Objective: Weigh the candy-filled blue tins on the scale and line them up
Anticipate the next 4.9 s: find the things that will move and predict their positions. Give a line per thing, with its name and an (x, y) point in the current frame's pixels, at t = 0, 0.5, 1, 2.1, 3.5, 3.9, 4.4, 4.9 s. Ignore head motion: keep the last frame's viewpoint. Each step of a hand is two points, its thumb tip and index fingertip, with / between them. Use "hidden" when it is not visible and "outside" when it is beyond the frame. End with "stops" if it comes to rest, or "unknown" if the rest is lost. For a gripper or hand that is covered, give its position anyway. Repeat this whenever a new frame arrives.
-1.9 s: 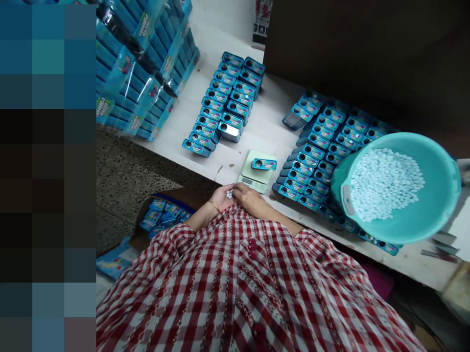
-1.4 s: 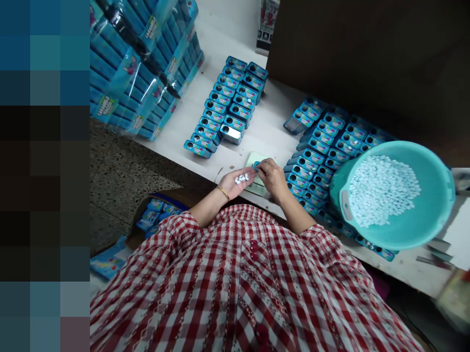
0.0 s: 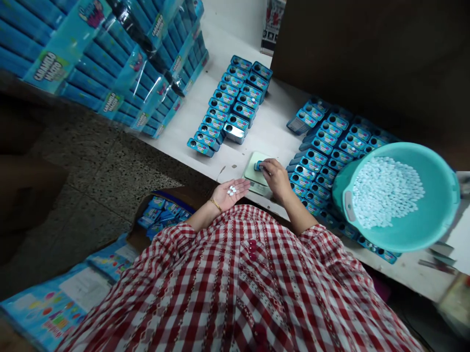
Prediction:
blue candy tin: (261, 166) (261, 166) (261, 166) (261, 166) (261, 169) (233, 147) (229, 141) (229, 141)
blue candy tin: (305, 117) (305, 117) (305, 117) (305, 117) (305, 117) (305, 117) (300, 127) (288, 134)
handful of white candies: (233, 190) (230, 194) (228, 198) (219, 187) hidden (217, 170) hidden hidden
left hand: (235, 181)/(243, 178) (225, 182)/(238, 180) (231, 185)/(241, 183) (216, 179)/(218, 181) (249, 170)/(254, 166) (219, 166)/(217, 164) (226, 155)/(229, 152) (224, 176)/(223, 174)
right hand: (264, 169)/(258, 166) (227, 198)/(223, 197) (234, 196)/(230, 195) (278, 168)/(281, 158) (264, 175)/(264, 167) (238, 153)/(238, 146) (292, 137)/(291, 131) (293, 136)/(288, 137)

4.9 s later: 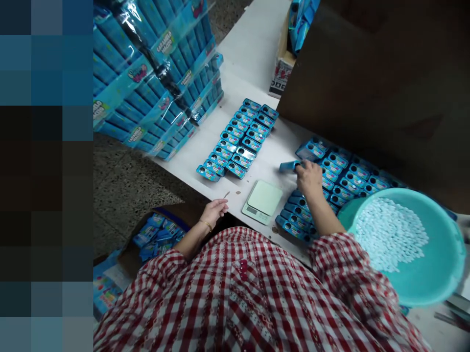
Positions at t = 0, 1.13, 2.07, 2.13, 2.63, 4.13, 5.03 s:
blue candy tin: (291, 167) (267, 196) (267, 196) (267, 196) (267, 196) (262, 201) (231, 175)
handful of white candies: hidden (244, 195) (243, 205) (243, 206) (242, 211) (237, 209) (219, 203)
left hand: (228, 204)/(228, 201) (248, 199)/(249, 194) (268, 206)/(274, 213) (265, 207)/(266, 211) (245, 203)/(251, 204) (239, 200)/(243, 201) (222, 198)/(224, 193)
right hand: (296, 171)/(292, 171) (350, 232)/(347, 231) (260, 224)/(252, 223) (259, 222)/(252, 221) (268, 200)/(260, 196) (265, 206)/(252, 203) (237, 182)/(239, 175)

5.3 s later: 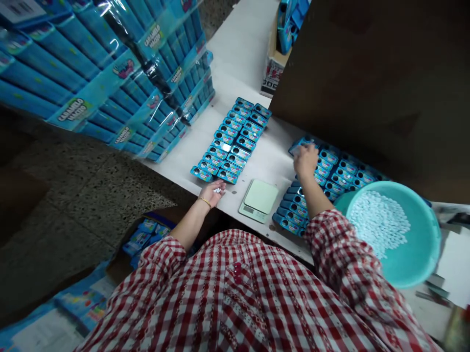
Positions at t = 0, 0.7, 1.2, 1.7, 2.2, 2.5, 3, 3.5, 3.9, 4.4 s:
blue candy tin: (301, 148) (260, 199) (267, 204) (267, 204) (267, 204) (267, 204) (266, 205) (264, 199) (245, 206) (257, 206)
handful of white candies: (218, 191) (229, 208) hidden hidden hidden hidden (236, 210) (219, 211) (236, 204) (240, 206)
left hand: (220, 187)/(221, 181) (229, 200)/(234, 198) (214, 209)/(229, 209) (226, 211)/(240, 215) (236, 199)/(248, 204) (229, 201)/(241, 203) (233, 196)/(243, 199) (220, 205)/(224, 202) (234, 195)/(240, 196) (238, 197)/(244, 200)
right hand: (293, 155)/(293, 150) (264, 203)/(261, 201) (223, 229)/(220, 228) (234, 231)/(229, 229) (260, 200)/(255, 197) (269, 196)/(265, 194) (261, 207)/(257, 196) (268, 207)/(268, 192) (255, 212)/(251, 199) (262, 211)/(257, 200)

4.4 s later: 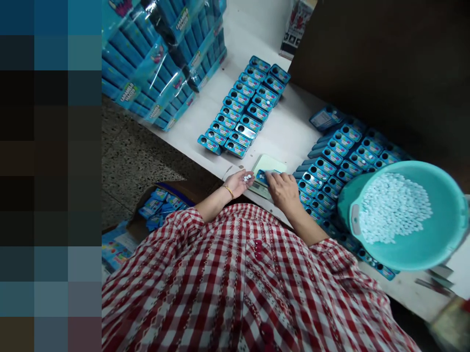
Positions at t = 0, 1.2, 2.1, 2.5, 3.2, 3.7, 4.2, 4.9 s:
blue candy tin: (264, 178) (274, 175) (260, 169) (231, 156) stops
blue candy tin: (328, 116) (328, 116) (328, 116) (328, 116) (291, 148) (272, 171) stops
handful of white candies: (247, 178) hidden (226, 185) (224, 167) (229, 181) hidden hidden (244, 173)
left hand: (245, 170)/(251, 172) (231, 196)/(234, 191) (231, 180)/(233, 179) (228, 162)/(227, 160) (234, 177)/(236, 173) (238, 182)/(239, 180) (246, 184)/(244, 182) (252, 174)/(252, 174)
right hand: (269, 183)/(264, 172) (245, 196)/(242, 194) (261, 174)/(262, 166) (255, 152)/(256, 146) (297, 153)/(297, 144) (277, 179)/(279, 166) (290, 193)/(286, 191) (292, 198)/(288, 196)

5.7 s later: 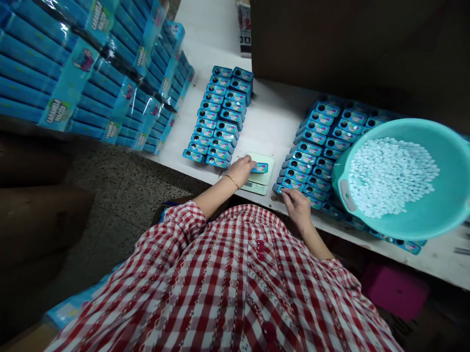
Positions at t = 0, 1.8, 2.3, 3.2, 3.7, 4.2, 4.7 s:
handful of white candies: hidden (388, 183) (262, 191) (224, 190) (224, 190) (227, 190) (223, 203)
left hand: (250, 168)/(255, 167) (250, 189)/(252, 188) (270, 183)/(274, 187) (225, 180)/(229, 178) (225, 181)/(229, 178) (229, 181)/(233, 178) (226, 189)/(235, 188)
right hand: (283, 194)/(279, 193) (385, 173)/(385, 177) (263, 199)/(256, 197) (259, 166)/(256, 165) (259, 168)/(256, 167) (254, 168)/(250, 166) (227, 204)/(224, 206)

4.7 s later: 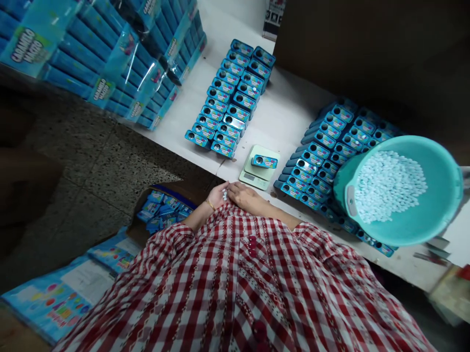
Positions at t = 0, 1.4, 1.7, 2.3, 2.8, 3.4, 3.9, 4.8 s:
blue candy tin: (264, 161) (264, 161) (264, 161) (264, 161) (264, 161) (261, 161) (280, 77) (283, 75)
handful of white candies: (225, 194) (224, 183) (223, 182) (219, 182) (235, 192) (220, 182) (203, 188) (223, 180)
left hand: (230, 180)/(239, 180) (227, 172)/(235, 170) (225, 172)/(233, 170) (222, 172)/(228, 169) (242, 189)/(252, 174) (228, 177)/(234, 166) (211, 181)/(212, 167) (229, 175)/(233, 170)
right hand: (231, 195)/(227, 197) (278, 155)/(276, 153) (280, 156)/(278, 155) (288, 154)/(287, 150) (242, 188)/(237, 184) (266, 167)/(265, 155) (284, 79)/(285, 71) (289, 196)/(282, 193)

